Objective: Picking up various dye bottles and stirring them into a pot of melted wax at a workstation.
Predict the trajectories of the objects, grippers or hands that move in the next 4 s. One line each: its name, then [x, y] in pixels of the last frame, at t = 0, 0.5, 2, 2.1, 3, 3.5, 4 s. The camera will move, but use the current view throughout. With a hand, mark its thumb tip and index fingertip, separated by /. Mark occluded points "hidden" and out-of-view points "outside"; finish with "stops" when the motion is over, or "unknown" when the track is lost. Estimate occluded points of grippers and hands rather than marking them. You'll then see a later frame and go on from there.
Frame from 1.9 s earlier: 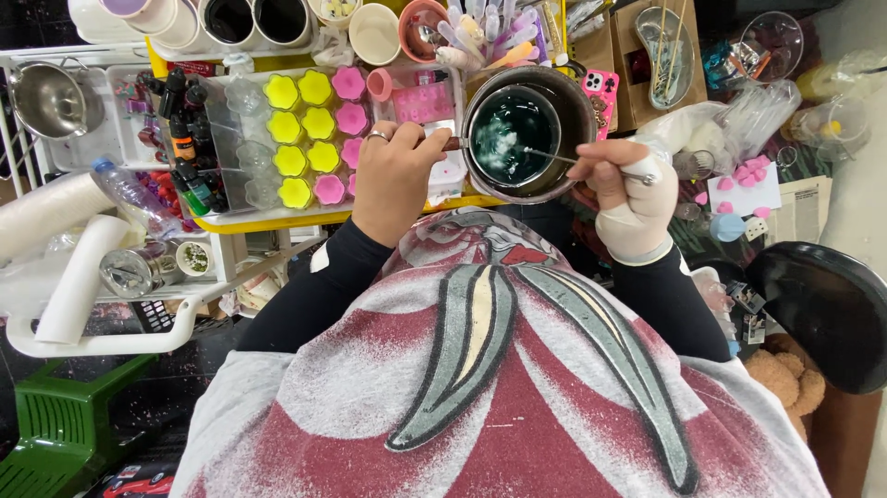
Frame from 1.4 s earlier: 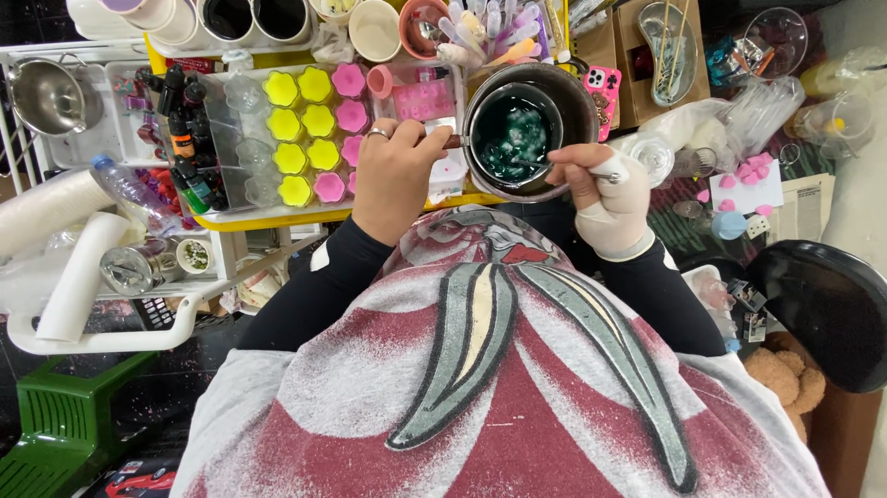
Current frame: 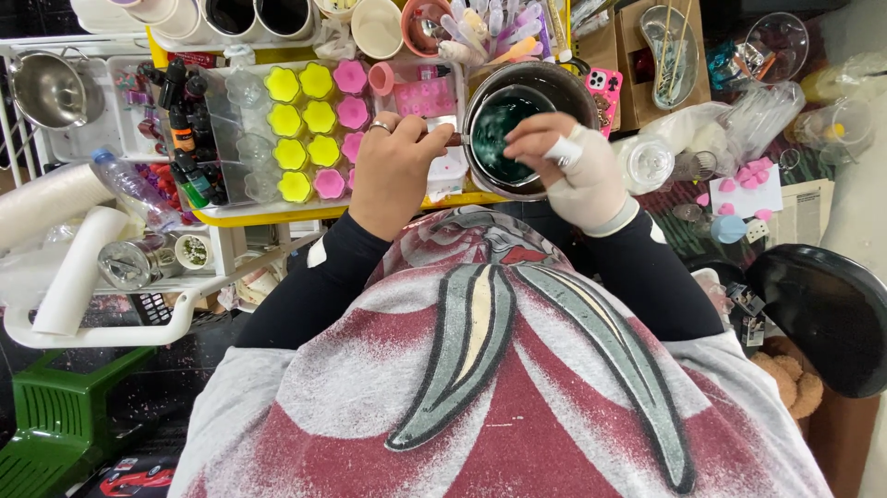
thin metal stirring spoon: [527, 149] [550, 152] [548, 146] [543, 147] [555, 134] [550, 131] [543, 137]
left hand: [430, 149]/[448, 129] [443, 152]/[445, 135] stops
right hand: [524, 152]/[516, 150] [552, 156]/[551, 141] [561, 145]/[550, 133] [557, 150]/[546, 141] [567, 140]/[563, 136] [563, 143]/[557, 139] [554, 146]/[548, 141]

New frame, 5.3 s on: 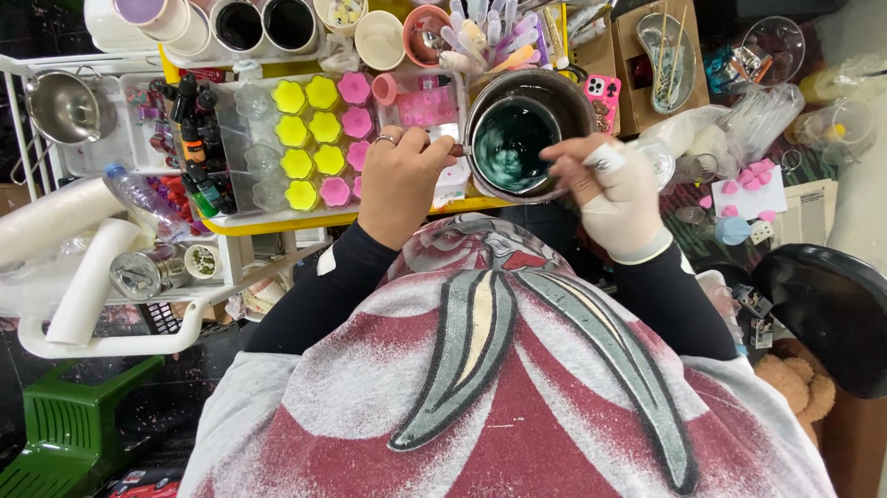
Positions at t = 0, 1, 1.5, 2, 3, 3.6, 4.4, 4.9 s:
thin metal stirring spoon: [546, 159] [560, 150] [570, 146] [553, 146] [542, 147] [547, 150] [530, 183] [537, 184]
right hand: [559, 160]/[550, 155] [575, 156]/[566, 148] [584, 142]/[577, 135] [566, 156]/[556, 149] [556, 163]/[549, 160] [558, 161]/[550, 157] [543, 182]/[533, 175] [558, 183]/[548, 174]

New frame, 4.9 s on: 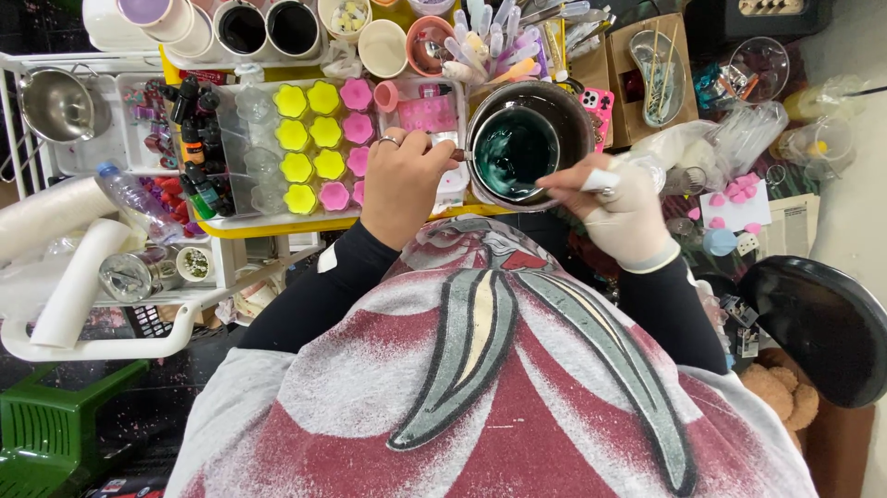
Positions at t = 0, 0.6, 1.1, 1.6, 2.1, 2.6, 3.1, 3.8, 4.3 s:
thin metal stirring spoon: [536, 187] [529, 186] [534, 185] [548, 179] [549, 179] [551, 181] [559, 176] [541, 201] [548, 192]

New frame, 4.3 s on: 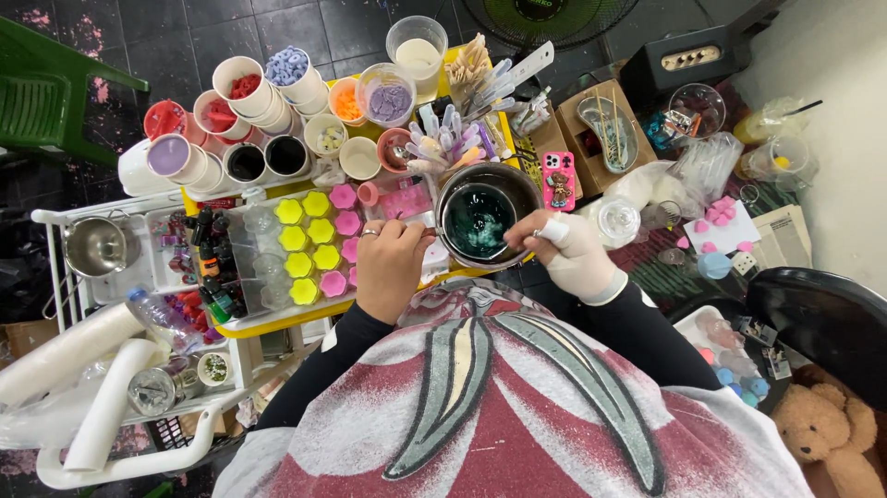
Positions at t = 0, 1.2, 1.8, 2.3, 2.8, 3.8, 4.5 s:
right hand: [523, 240]/[510, 240] [504, 256]/[496, 251] [509, 251]/[502, 248] [511, 253]/[507, 249] [511, 252]/[508, 249] [510, 256]/[495, 250] [509, 250]/[500, 246]

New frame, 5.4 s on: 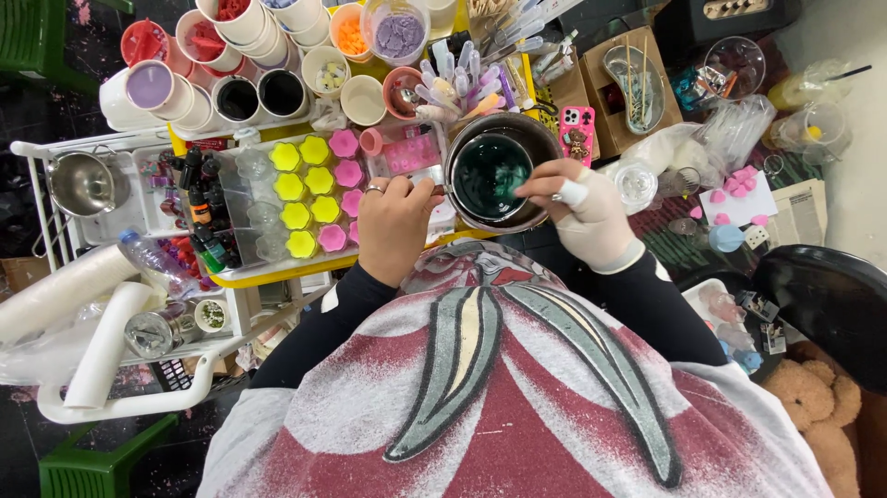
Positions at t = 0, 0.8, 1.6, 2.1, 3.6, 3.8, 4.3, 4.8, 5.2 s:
thin metal stirring spoon: [524, 201] [509, 218] [523, 208] [519, 208] [519, 211] [491, 206] [518, 211] [526, 191] [508, 183]
right hand: [533, 201]/[522, 197] [525, 218]/[514, 214] [536, 208]/[520, 205] [527, 208]/[513, 204] [535, 209]/[525, 207] [512, 228]/[495, 225] [532, 216]/[521, 210] [536, 202]/[525, 196] [520, 212]/[506, 207]

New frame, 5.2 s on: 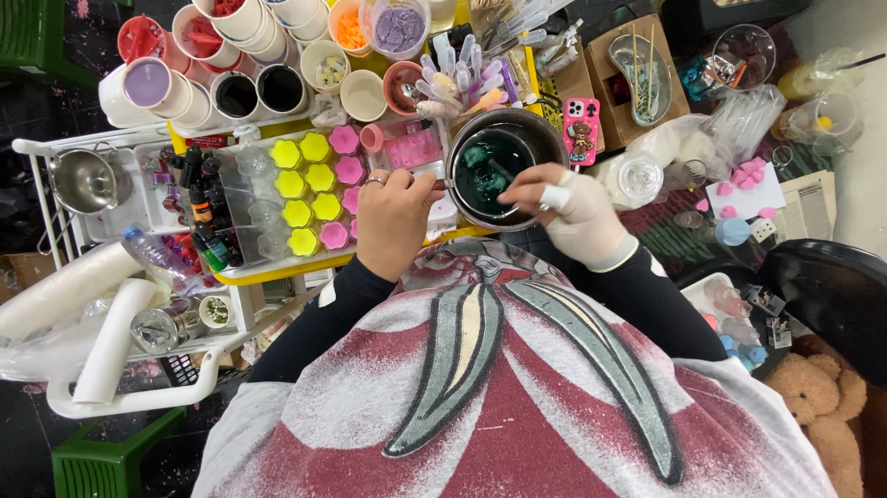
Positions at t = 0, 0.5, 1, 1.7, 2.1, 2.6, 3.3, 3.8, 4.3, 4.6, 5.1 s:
thin metal stirring spoon: [509, 178] [501, 186] [498, 204] [527, 170] [512, 176] [517, 170] [538, 179] [540, 180] [542, 171] [509, 179] [500, 187]
right hand: [521, 208]/[506, 202] [521, 218]/[503, 211] [517, 221]/[501, 214] [538, 188]/[530, 181] [525, 195]/[515, 190] [528, 185]/[520, 182] [548, 184]/[539, 182] [550, 183]/[539, 180] [546, 173]/[536, 166] [517, 181]/[507, 173] [509, 189]/[499, 184]

